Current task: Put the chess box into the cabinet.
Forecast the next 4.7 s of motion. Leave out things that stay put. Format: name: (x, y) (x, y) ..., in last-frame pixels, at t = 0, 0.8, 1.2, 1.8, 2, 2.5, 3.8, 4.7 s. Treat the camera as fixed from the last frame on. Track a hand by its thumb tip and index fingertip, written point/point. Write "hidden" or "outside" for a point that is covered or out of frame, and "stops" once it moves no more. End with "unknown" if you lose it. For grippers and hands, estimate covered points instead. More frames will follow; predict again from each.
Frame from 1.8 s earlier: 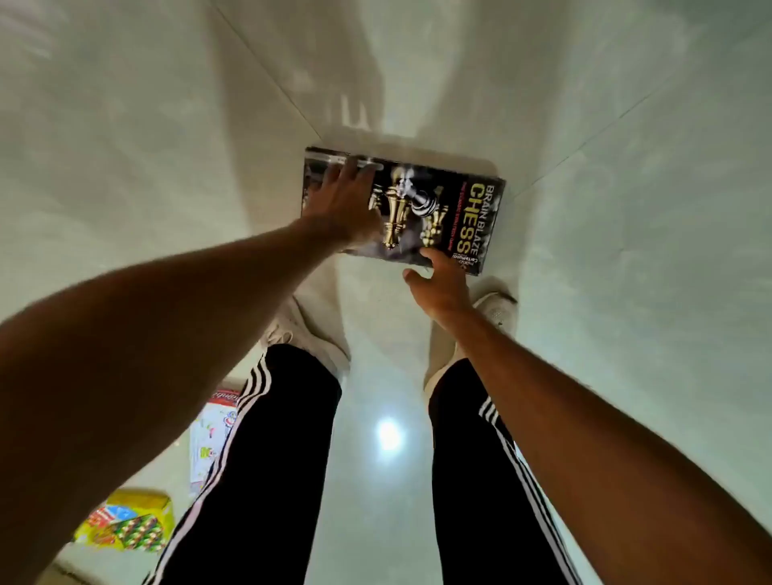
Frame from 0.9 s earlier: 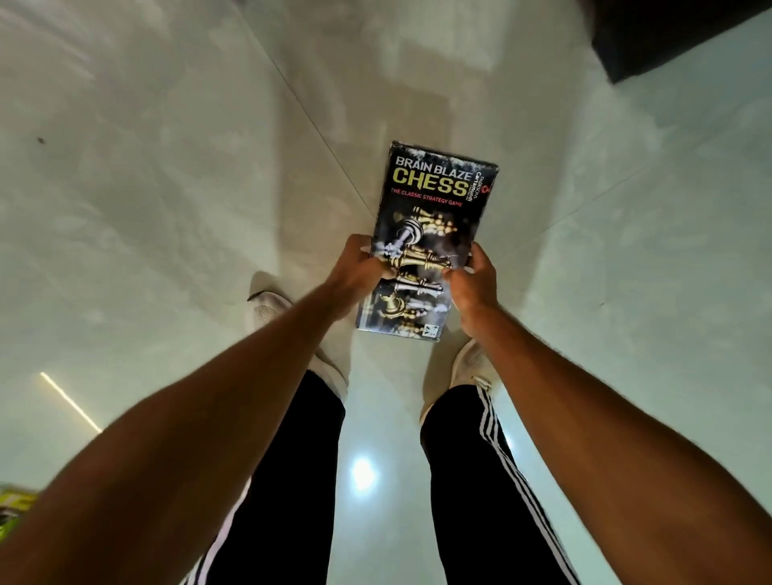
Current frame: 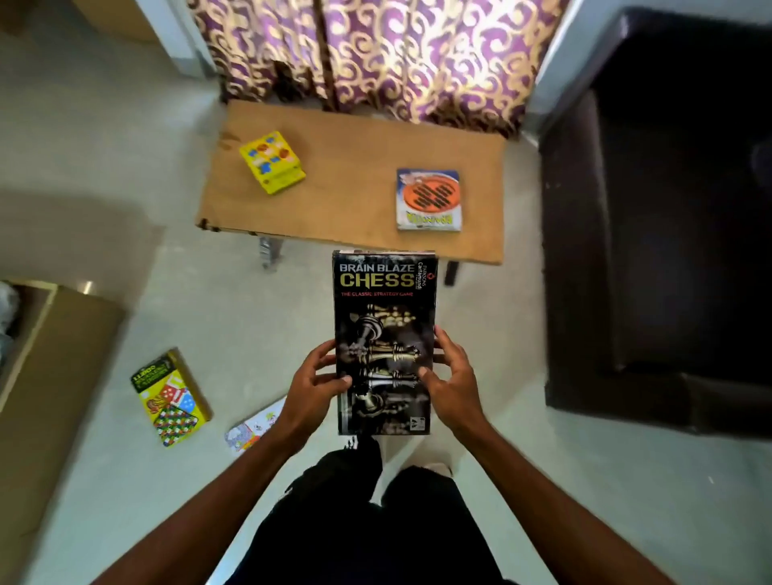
black chess box: (385, 344) (174, 189) (14, 141) outside outside outside outside outside
left hand: (349, 384)/(343, 344) (47, 174)/(26, 147) outside outside outside outside outside outside
right hand: (422, 369)/(436, 328) (123, 135)/(114, 95) outside outside outside outside outside outside

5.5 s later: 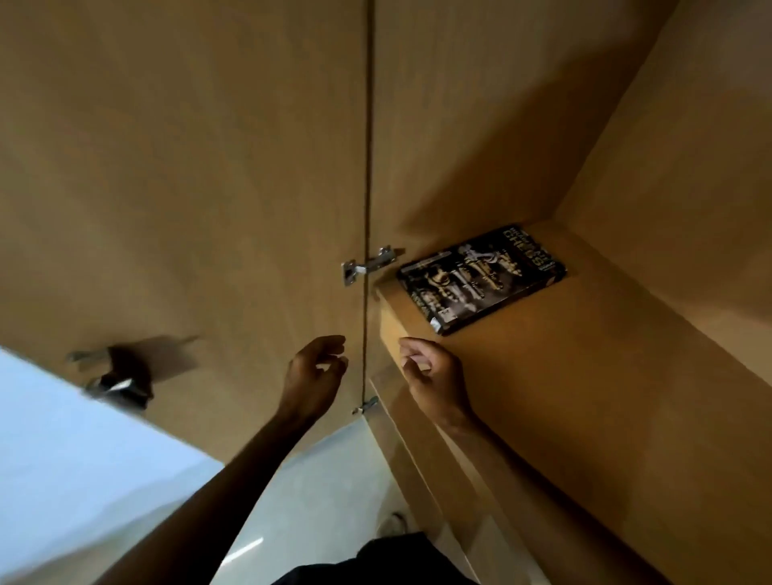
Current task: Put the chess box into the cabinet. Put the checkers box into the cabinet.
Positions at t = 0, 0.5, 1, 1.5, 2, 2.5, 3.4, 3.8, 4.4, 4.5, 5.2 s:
left hand: (341, 358)/(345, 339) outside unknown
right hand: (406, 360)/(400, 342) outside unknown

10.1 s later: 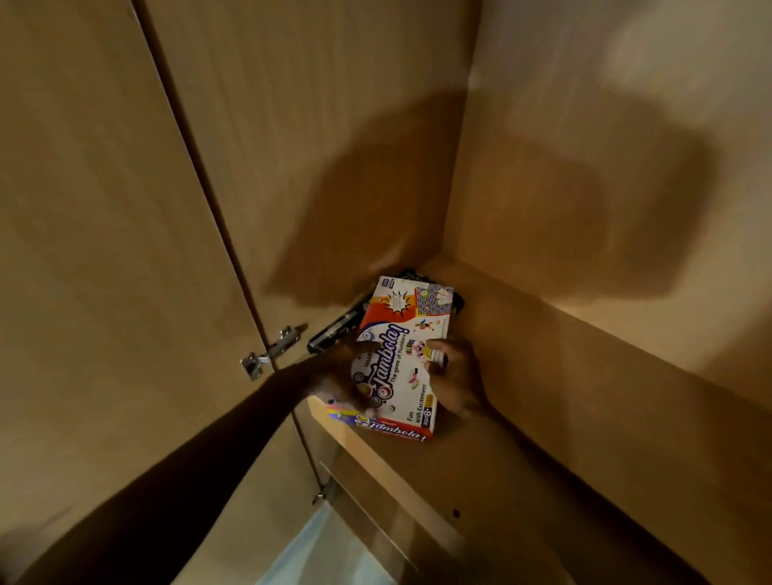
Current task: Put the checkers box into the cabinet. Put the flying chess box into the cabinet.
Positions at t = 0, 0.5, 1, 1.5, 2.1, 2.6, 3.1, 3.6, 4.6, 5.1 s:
white Tambola game box: (398, 352) (398, 319) (394, 314) (386, 326) hidden hidden hidden hidden hidden hidden
right hand: (429, 365)/(427, 346) (396, 383)/(387, 368) (381, 398)/(364, 362) (316, 478)/(303, 460) outside unknown

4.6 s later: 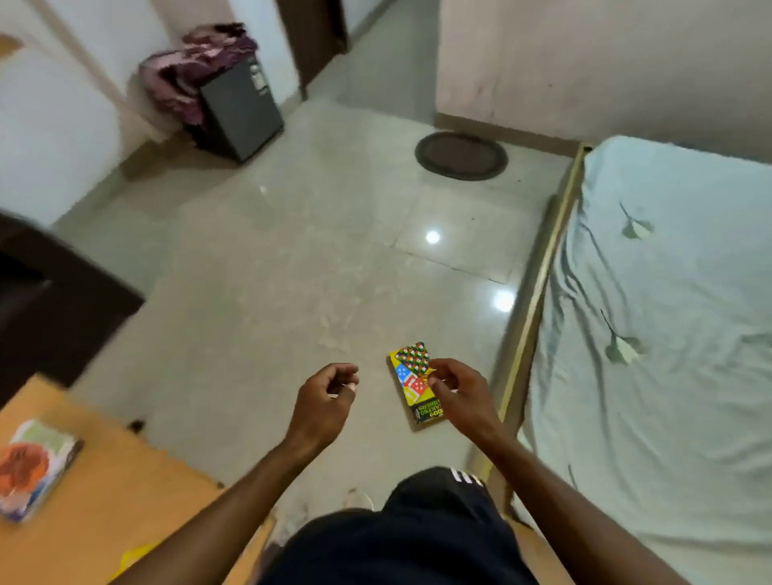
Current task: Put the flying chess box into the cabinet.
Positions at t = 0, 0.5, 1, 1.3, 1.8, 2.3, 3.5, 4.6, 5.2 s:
yellow Ludo and Snakes & Ladders box: (417, 382) (417, 382) (417, 382) (421, 379) (414, 375) (433, 358) outside hidden hidden
left hand: (351, 387)/(358, 373) (410, 291)/(419, 289) (425, 331)/(429, 335) (418, 360)/(433, 360) (410, 362)/(413, 362) (419, 335)/(436, 337) outside unknown
right hand: (433, 383)/(427, 368) (446, 324)/(448, 317) (416, 363)/(421, 363) (400, 378)/(407, 382) (403, 381)/(413, 386) (416, 374)/(432, 384) outside unknown

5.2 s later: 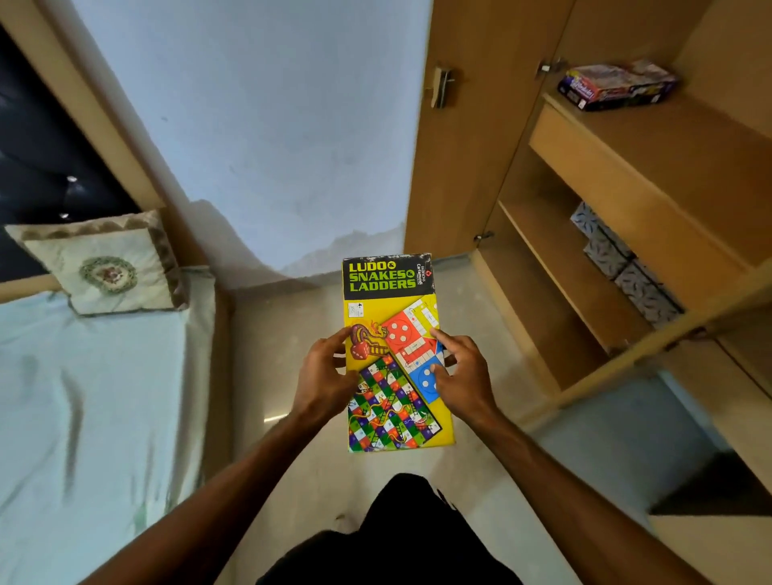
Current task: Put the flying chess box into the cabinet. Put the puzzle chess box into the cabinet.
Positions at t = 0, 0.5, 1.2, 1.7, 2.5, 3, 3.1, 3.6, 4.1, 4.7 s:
yellow Ludo and Snakes & Ladders box: (396, 351) (424, 238) (552, 161) (607, 116) (616, 86) (616, 83) (616, 83) (616, 83) hidden hidden
left hand: (370, 363)/(355, 327) (414, 206)/(406, 187) (552, 104)/(556, 91) (614, 73)/(620, 66) (584, 68)/(601, 52) (574, 81)/(576, 74) (558, 93)/(560, 87) (452, 146)/(453, 140) (326, 218)/(319, 211) (175, 464)/(151, 468)
right hand: (431, 362)/(437, 330) (456, 221)/(461, 201) (581, 133)/(589, 119) (642, 89)/(646, 80) (617, 81)/(614, 68) (612, 79)/(613, 70) (596, 88)/(595, 79) (486, 128)/(479, 127) (347, 189)/(340, 191) (148, 405)/(136, 418)

